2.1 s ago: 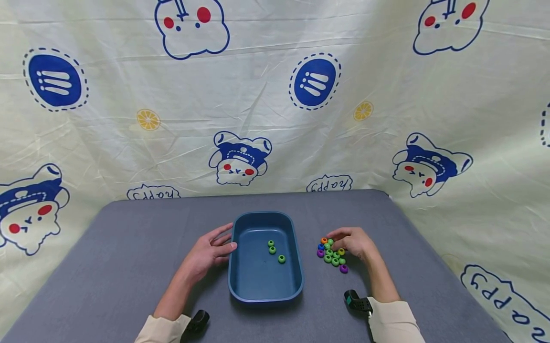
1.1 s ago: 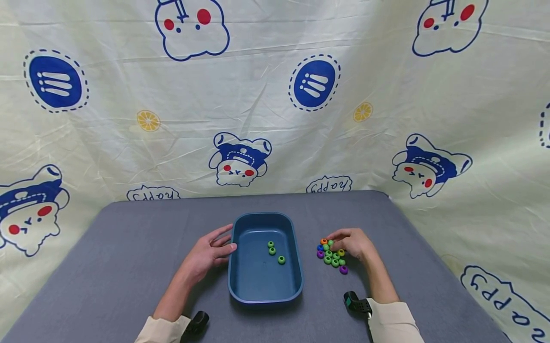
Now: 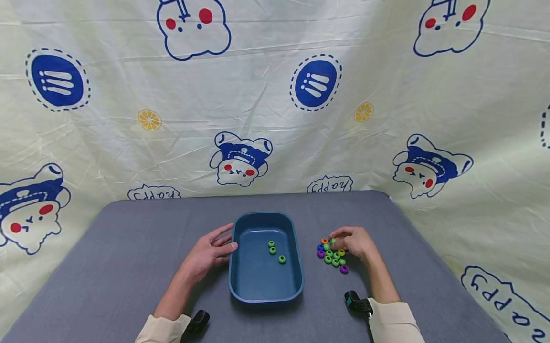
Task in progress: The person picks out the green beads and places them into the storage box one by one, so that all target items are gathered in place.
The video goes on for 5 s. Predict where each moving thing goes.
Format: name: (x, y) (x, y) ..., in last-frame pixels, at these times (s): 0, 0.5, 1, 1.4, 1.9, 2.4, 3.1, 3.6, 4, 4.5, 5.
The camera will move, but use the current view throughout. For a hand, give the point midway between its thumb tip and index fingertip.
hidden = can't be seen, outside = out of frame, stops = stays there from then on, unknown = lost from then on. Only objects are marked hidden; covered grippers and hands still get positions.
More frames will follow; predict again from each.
green bead: (332, 241) (328, 233) (322, 231) (319, 231) (314, 229) (301, 229) (287, 233) (286, 235) stops
right hand: (340, 241) (335, 234) (329, 231) (327, 231) (321, 228) (309, 229) (295, 231) (293, 234) stops

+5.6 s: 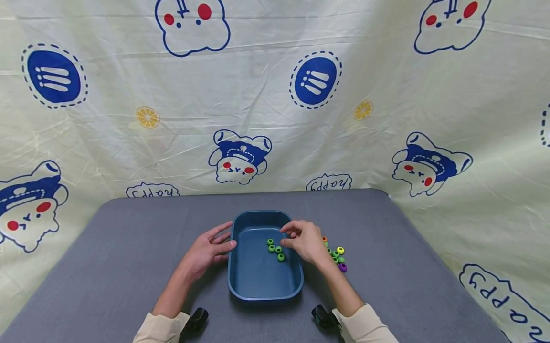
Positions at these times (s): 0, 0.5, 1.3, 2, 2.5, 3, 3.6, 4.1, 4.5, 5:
right hand: (291, 235) (291, 235) (305, 227) (324, 228) (333, 232) (333, 237) (333, 243) (334, 243) (333, 243) (332, 236)

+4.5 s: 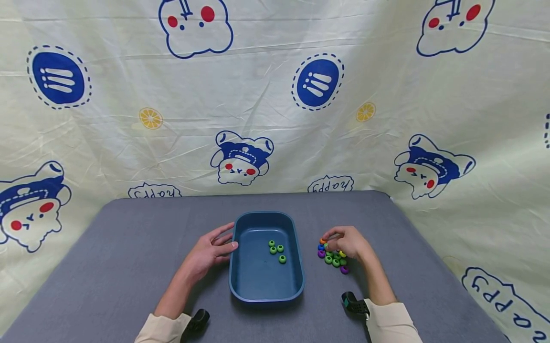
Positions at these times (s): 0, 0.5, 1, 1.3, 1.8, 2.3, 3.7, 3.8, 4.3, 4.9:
green bead: (327, 245) (326, 237) (323, 232) (318, 230) (299, 229) (287, 234) (278, 244) (278, 244) (276, 246) (264, 254)
right hand: (335, 245) (334, 238) (330, 232) (325, 230) (307, 228) (294, 234) (285, 244) stops

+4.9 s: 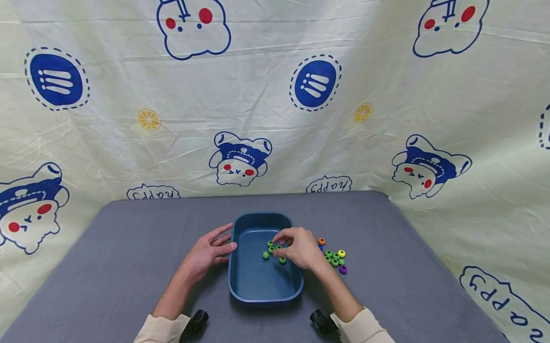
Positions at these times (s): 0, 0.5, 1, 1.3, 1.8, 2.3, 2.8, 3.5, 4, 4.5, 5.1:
green bead: (335, 256) (335, 256) (335, 256) (335, 256) (335, 256) (335, 256) (335, 256) (335, 256) (335, 254) (333, 251) (331, 242)

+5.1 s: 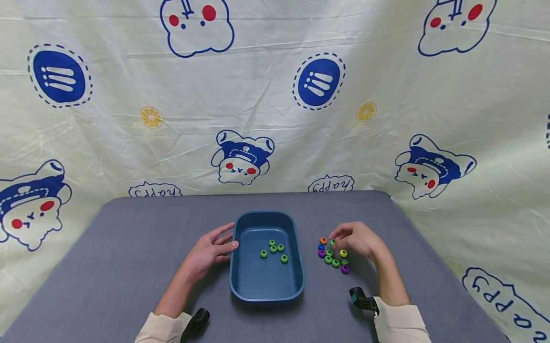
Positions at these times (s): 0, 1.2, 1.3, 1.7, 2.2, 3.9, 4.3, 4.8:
green bead: (333, 242) (301, 229) (297, 230) (287, 234) (281, 237) hidden (278, 254) (278, 254)
right hand: (340, 242) (309, 228) (306, 229) (295, 233) (289, 237) unknown

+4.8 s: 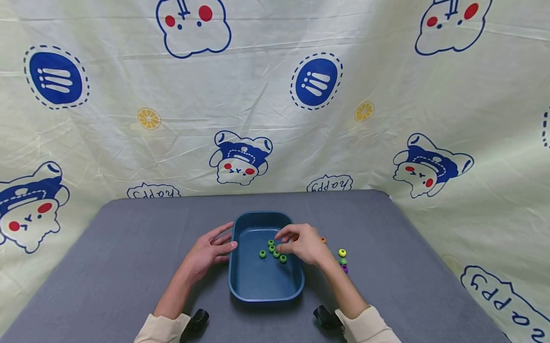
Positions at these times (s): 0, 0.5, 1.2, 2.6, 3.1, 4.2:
green bead: (328, 252) (328, 252) (328, 252) (328, 252) (328, 252) (316, 239)
right hand: (287, 242) (304, 234) (328, 238) (336, 252) (336, 253) (325, 239)

